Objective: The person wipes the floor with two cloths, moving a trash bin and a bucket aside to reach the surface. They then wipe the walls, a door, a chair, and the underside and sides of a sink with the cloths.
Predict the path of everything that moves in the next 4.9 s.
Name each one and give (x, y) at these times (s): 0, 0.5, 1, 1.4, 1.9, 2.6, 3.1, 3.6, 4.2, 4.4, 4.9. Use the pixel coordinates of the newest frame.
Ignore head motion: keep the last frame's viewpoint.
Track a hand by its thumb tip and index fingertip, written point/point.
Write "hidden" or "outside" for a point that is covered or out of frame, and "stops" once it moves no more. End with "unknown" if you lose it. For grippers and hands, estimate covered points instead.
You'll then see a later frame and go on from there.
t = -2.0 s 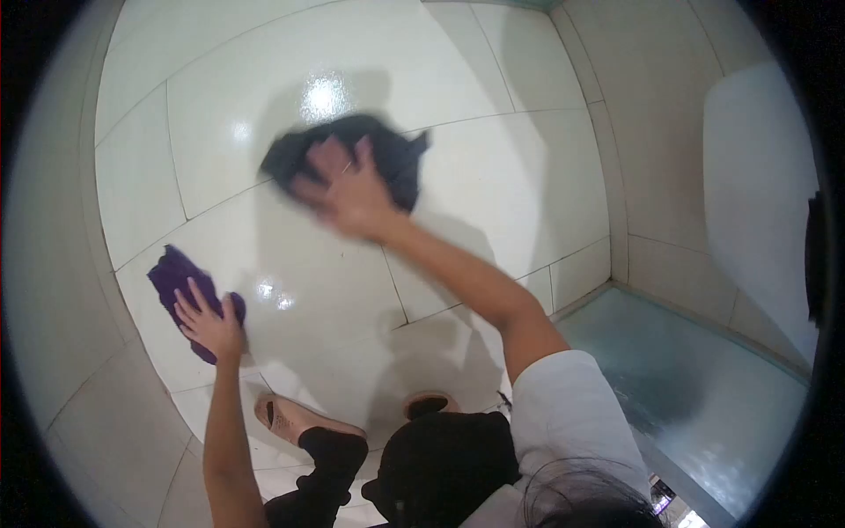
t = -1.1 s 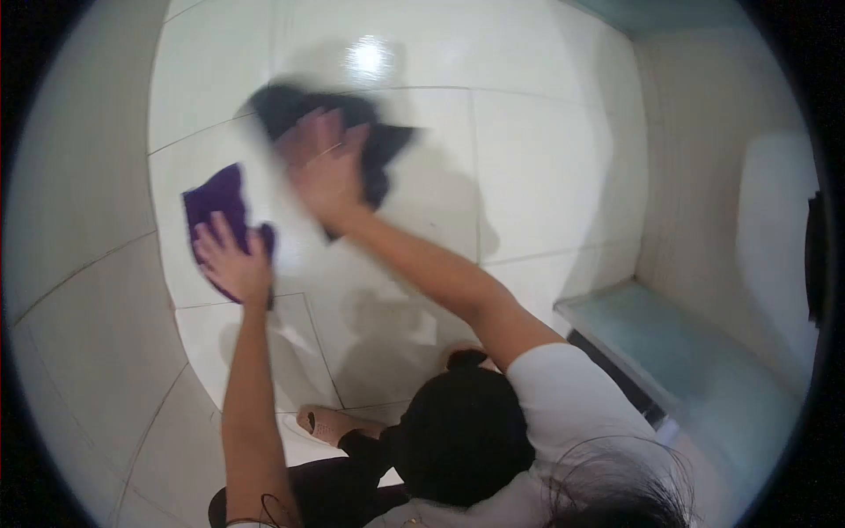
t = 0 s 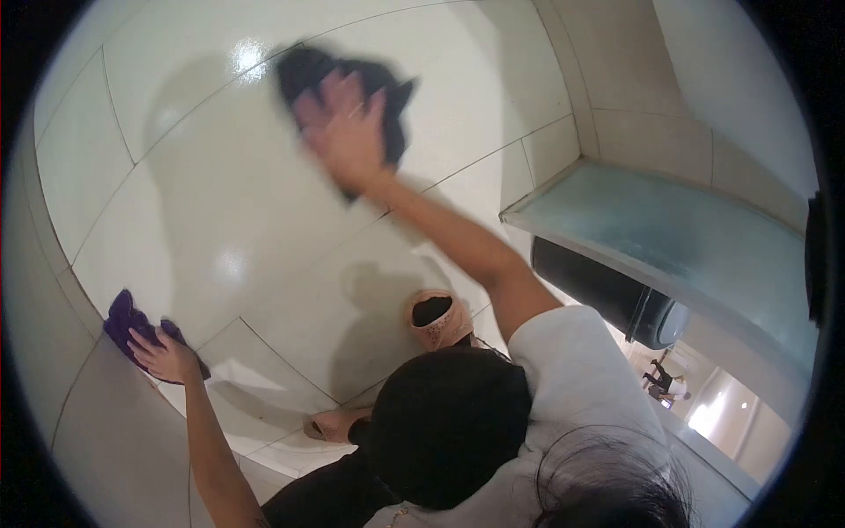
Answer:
purple cloth: (143, 334) (142, 331) (141, 332) (152, 323) (144, 328) (101, 286) (210, 368) (277, 417) (143, 374) (196, 410) (266, 392)
dark gray cloth: (349, 111) (528, 85) (538, 100) (525, 93) (479, 74) (237, 116) (99, 149) (216, 407) (281, 233) (295, 234) (444, 251)
left hand: (156, 324)/(130, 327) (154, 323)/(128, 326) (153, 324)/(127, 326) (179, 314)/(148, 313) (168, 330)/(142, 322) (104, 265)/(84, 275) (226, 350)/(201, 361) (268, 402)/(264, 422) (147, 387)/(124, 376) (206, 421)/(185, 416) (290, 393)/(254, 389)
right hand: (315, 138)/(314, 102) (537, 83)/(552, 71) (567, 104)/(568, 104) (508, 108)/(515, 94) (484, 80)/(486, 55) (256, 140)/(228, 119) (109, 169)/(90, 161) (226, 409)/(219, 414) (314, 224)/(273, 225) (326, 229)/(288, 223) (470, 237)/(448, 229)

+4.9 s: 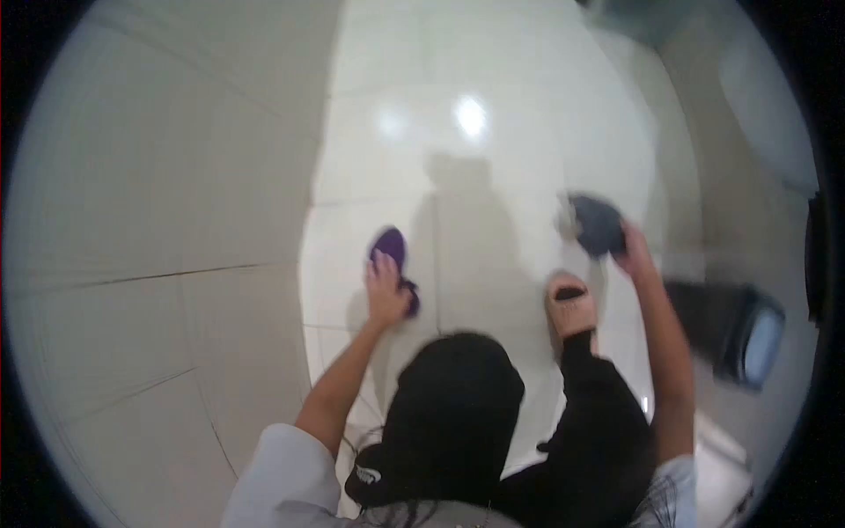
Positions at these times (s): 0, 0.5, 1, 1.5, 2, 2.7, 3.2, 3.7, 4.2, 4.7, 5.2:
purple cloth: (392, 264) (385, 265) (389, 258) (387, 256) (389, 255) (385, 254) (388, 258) (387, 259) (387, 259) (491, 243) (510, 233)
dark gray cloth: (595, 223) (549, 173) (635, 185) (658, 175) (430, 242) (376, 167) (667, 228) (666, 266) (693, 281) (660, 306) (652, 336)
dark gray trash bin: (700, 321) (700, 321) (700, 321) (700, 321) (700, 321) (700, 321) (700, 321) (700, 321) (702, 403) (679, 407) (679, 407)
left hand: (406, 284)/(387, 253) (400, 269)/(379, 251) (403, 267)/(383, 242) (406, 269)/(383, 241) (407, 268)/(384, 240) (399, 268)/(380, 240) (399, 265)/(383, 239) (398, 266)/(382, 240) (396, 265)/(382, 239) (492, 269)/(500, 228) (517, 256)/(516, 217)
right hand: (616, 215)/(603, 208) (538, 203)/(538, 188) (624, 192)/(626, 177) (640, 168)/(649, 162) (444, 257)/(430, 251) (392, 194)/(377, 186) (644, 212)/(662, 209) (656, 281)/(664, 269) (690, 269)/(696, 266) (668, 316)/(670, 305) (659, 353)/(668, 338)

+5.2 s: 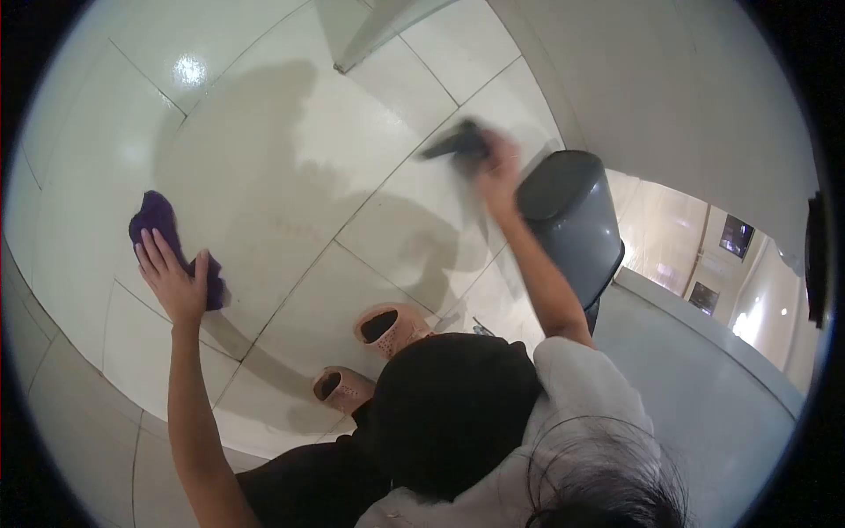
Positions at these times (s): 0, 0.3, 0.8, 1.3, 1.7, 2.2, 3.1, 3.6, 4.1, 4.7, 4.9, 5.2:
purple cloth: (168, 244) (169, 242) (168, 241) (168, 243) (165, 245) (159, 247) (160, 252) (159, 252) (147, 260) (159, 235) (310, 166) (479, 30)
dark gray cloth: (459, 143) (470, 149) (529, 92) outside (477, 43) outside (299, 64) (285, 0) (166, 107) (268, 294) stops
dark gray trash bin: (573, 222) (573, 222) (573, 222) (573, 222) (573, 222) (573, 222) (573, 222) (573, 222) (573, 222) (573, 222) (602, 250) (623, 269)
left hand: (201, 246)/(155, 225) (200, 244)/(156, 223) (197, 247)/(154, 223) (197, 248)/(153, 223) (195, 251)/(151, 226) (182, 260)/(148, 232) (180, 260)/(147, 232) (181, 263)/(148, 236) (169, 263)/(136, 245) (175, 226)/(154, 200) (314, 169)/(323, 132) (473, 34)/(490, 4)
right hand: (488, 156)/(487, 129) (455, 179)/(455, 156) (524, 78)/(542, 75) outside (445, 50)/(447, 29) outside (291, 84)/(298, 79) outside (160, 120)/(150, 111) (610, 269)/(622, 270) (616, 279)/(600, 279) (620, 307)/(613, 303)

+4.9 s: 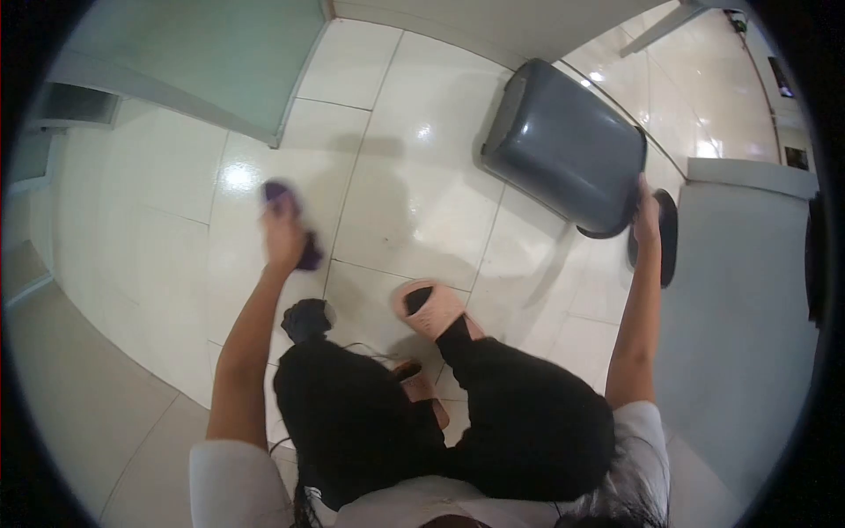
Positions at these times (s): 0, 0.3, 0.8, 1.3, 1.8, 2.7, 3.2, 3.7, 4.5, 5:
purple cloth: (288, 222) (335, 52) (404, 49) (491, 217) (451, 101) (335, 69) (423, 109) (511, 87) (363, 190) (465, 169)
dark gray trash bin: (565, 148) (595, 166) (646, 196) (635, 180) (612, 119) (610, 102) (620, 124) (629, 122) (357, 28) (327, 73)
left hand: (291, 222)/(283, 196) (335, 58)/(323, 30) (424, 53)/(420, 34) (486, 219)/(505, 207) (444, 117)/(454, 97) (342, 77)/(342, 61) (425, 78)/(422, 75) (526, 97)/(532, 75) (380, 193)/(370, 165) (460, 183)/(476, 168)
right hand: (641, 171)/(633, 180) (661, 201)/(657, 201) (687, 239)/(693, 234) (678, 225)/(682, 221) (659, 173)/(663, 167) (644, 156)/(649, 141) (654, 167)/(661, 162) (657, 165)/(661, 161) (451, 30)/(446, 21) (613, 216)/(627, 204)

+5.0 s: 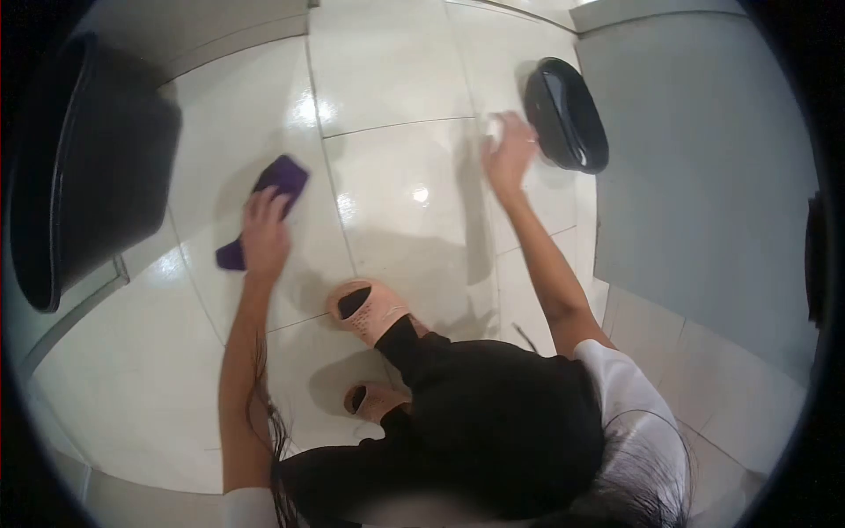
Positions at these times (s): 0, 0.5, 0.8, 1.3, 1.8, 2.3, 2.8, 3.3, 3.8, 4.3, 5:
purple cloth: (269, 202) (169, 345) hidden hidden hidden hidden hidden hidden hidden hidden hidden
dark gray cloth: (241, 407) (241, 407) (241, 407) (241, 412) (243, 408) (226, 417) (208, 427) (188, 437) hidden hidden hidden
gray swing-top bin lid: (566, 115) (462, 28) hidden hidden hidden hidden hidden hidden hidden hidden hidden
left hand: (276, 219)/(280, 194) (164, 363)/(158, 334) (234, 419)/(225, 423) (258, 411)/(236, 415) (260, 406)/(238, 410) (251, 397)/(243, 398) (249, 429)/(243, 427) (198, 426)/(193, 419) unknown
right hand: (490, 133)/(499, 109) (540, 91)/(528, 65) unknown

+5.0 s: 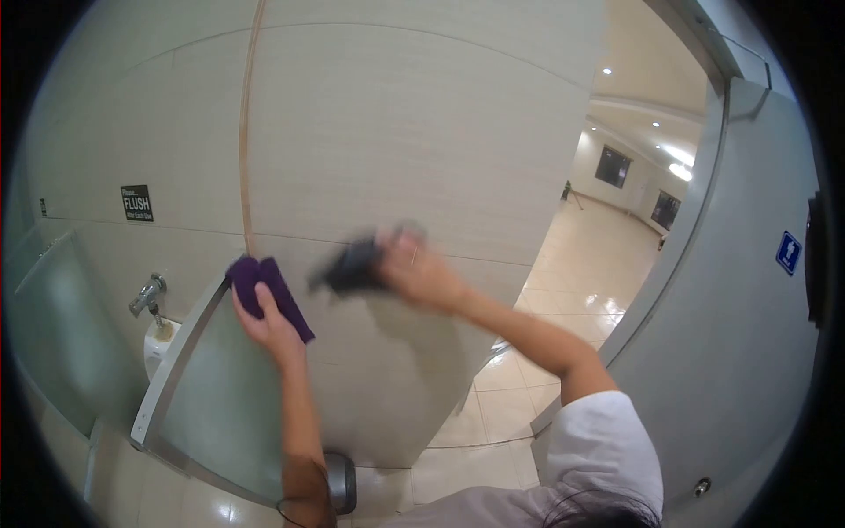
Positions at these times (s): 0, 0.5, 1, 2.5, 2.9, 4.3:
purple cloth: (267, 293) (254, 211) (259, 219) (256, 209) (297, 37) hidden
dark gray cloth: (359, 265) outside (278, 154) (580, 5) (516, 286) hidden
left hand: (261, 279)/(245, 270) (284, 210)/(269, 189) (282, 228)/(267, 209) (287, 215)/(271, 198) (343, 37)/(324, 13) unknown
right hand: (400, 271)/(393, 260) outside (293, 145)/(277, 131) (575, 28)/(572, 14) (516, 291)/(516, 267) unknown

